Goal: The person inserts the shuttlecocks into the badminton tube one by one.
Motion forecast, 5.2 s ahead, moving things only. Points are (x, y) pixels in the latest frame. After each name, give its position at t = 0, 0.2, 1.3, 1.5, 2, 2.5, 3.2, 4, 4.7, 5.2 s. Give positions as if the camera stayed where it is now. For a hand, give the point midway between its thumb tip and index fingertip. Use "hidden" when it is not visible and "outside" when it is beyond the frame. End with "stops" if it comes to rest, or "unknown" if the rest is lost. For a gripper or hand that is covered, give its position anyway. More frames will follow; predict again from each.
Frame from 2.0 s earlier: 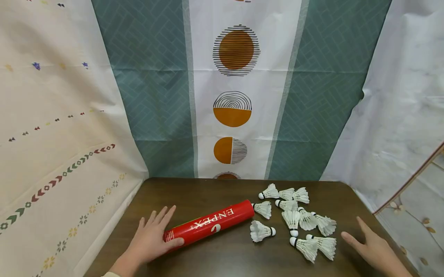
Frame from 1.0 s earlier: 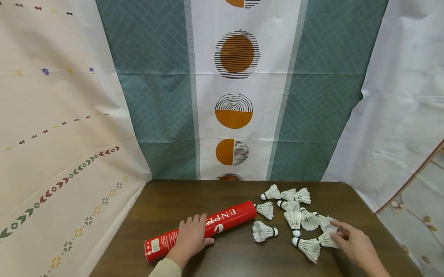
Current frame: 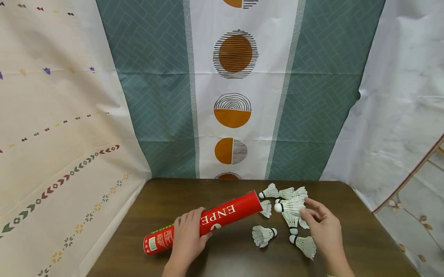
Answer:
white feather shuttlecock: (291, 206) (283, 205) hidden hidden hidden hidden hidden hidden hidden hidden
white feather shuttlecock: (264, 235) (264, 235) (264, 235) (264, 235) (262, 228) (268, 211) (266, 202) (266, 203) hidden hidden
right hand: (301, 204) (292, 203) (266, 208) (261, 222) (262, 232) (270, 219) (269, 210) (264, 208) (261, 208) (312, 233)

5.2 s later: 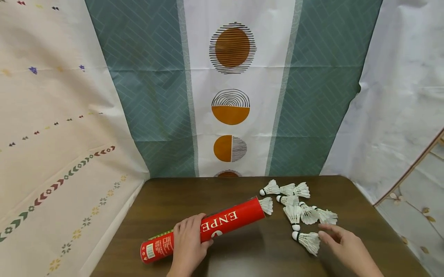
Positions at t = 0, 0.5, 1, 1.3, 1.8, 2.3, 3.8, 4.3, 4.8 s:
red badminton tube: (203, 229) (204, 230) (205, 231) (206, 233) (207, 234) (213, 236) (207, 235) stops
white feather shuttlecock: (307, 241) (301, 239) (303, 241) (306, 235) (298, 223) (273, 221) hidden hidden hidden
left hand: (207, 231) (208, 230) (209, 232) (210, 234) (212, 236) (215, 238) (212, 238) stops
right hand: (315, 229) (299, 236) (305, 236) (309, 230) (303, 219) (273, 214) (259, 215) (260, 218) (301, 212)

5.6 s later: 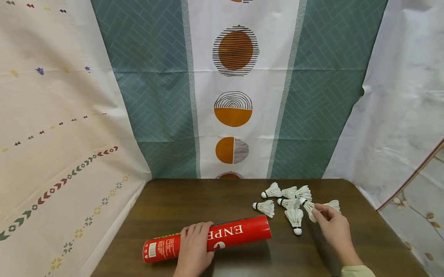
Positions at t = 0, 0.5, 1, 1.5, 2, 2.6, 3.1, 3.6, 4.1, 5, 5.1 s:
white feather shuttlecock: (309, 209) (290, 216) (274, 223) (268, 219) hidden hidden hidden hidden hidden hidden hidden
white feather shuttlecock: (295, 220) (295, 220) (295, 220) (295, 220) (295, 220) (295, 220) (295, 220) (295, 220) (299, 224) (287, 212) (280, 215)
right hand: (313, 209) (295, 209) (275, 219) (269, 220) (265, 224) (254, 229) (258, 227) (292, 212) (295, 216) (288, 211) (281, 213)

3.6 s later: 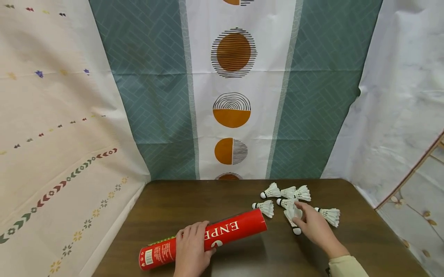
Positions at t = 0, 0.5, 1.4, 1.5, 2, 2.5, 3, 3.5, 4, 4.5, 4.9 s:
white feather shuttlecock: (293, 219) (297, 222) (286, 209) (279, 211) (270, 218) hidden hidden hidden hidden hidden hidden
white feather shuttlecock: (330, 215) (330, 215) (330, 215) (330, 215) (330, 215) (330, 215) (330, 215) (330, 215) (325, 214) (326, 213) (298, 211)
right hand: (291, 212) (294, 215) (287, 210) (280, 213) (267, 220) (264, 226) (260, 222) (295, 205) (336, 206) (336, 208) (307, 206)

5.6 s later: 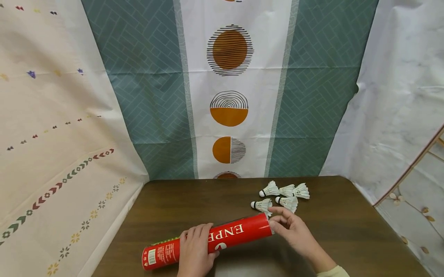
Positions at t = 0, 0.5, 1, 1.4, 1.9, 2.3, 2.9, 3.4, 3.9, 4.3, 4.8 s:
white feather shuttlecock: (287, 202) (287, 202) (287, 202) (287, 202) (287, 202) (286, 203) (287, 207) (272, 216) (266, 221) hidden hidden
right hand: (267, 218) (263, 220) (261, 221) (264, 220) (290, 210) (291, 205) (291, 203) (275, 213) (263, 218) (261, 216) (271, 206)

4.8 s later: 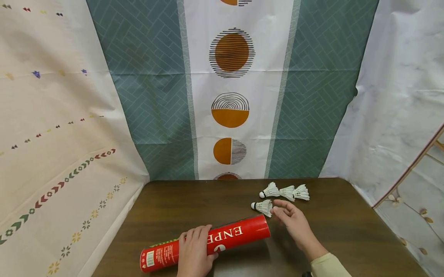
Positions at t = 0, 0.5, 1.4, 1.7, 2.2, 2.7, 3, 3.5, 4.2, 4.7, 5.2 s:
white feather shuttlecock: (262, 207) (262, 207) (274, 210) (270, 215) (265, 219) hidden hidden hidden hidden hidden hidden
white feather shuttlecock: (301, 192) (301, 192) (301, 192) (301, 192) (301, 192) (301, 192) (301, 192) (301, 192) (301, 195) (309, 190) (277, 211)
right hand: (272, 206) (267, 205) (280, 205) (276, 209) (261, 216) (256, 219) (258, 218) (298, 200) (302, 197) (311, 192) (281, 211)

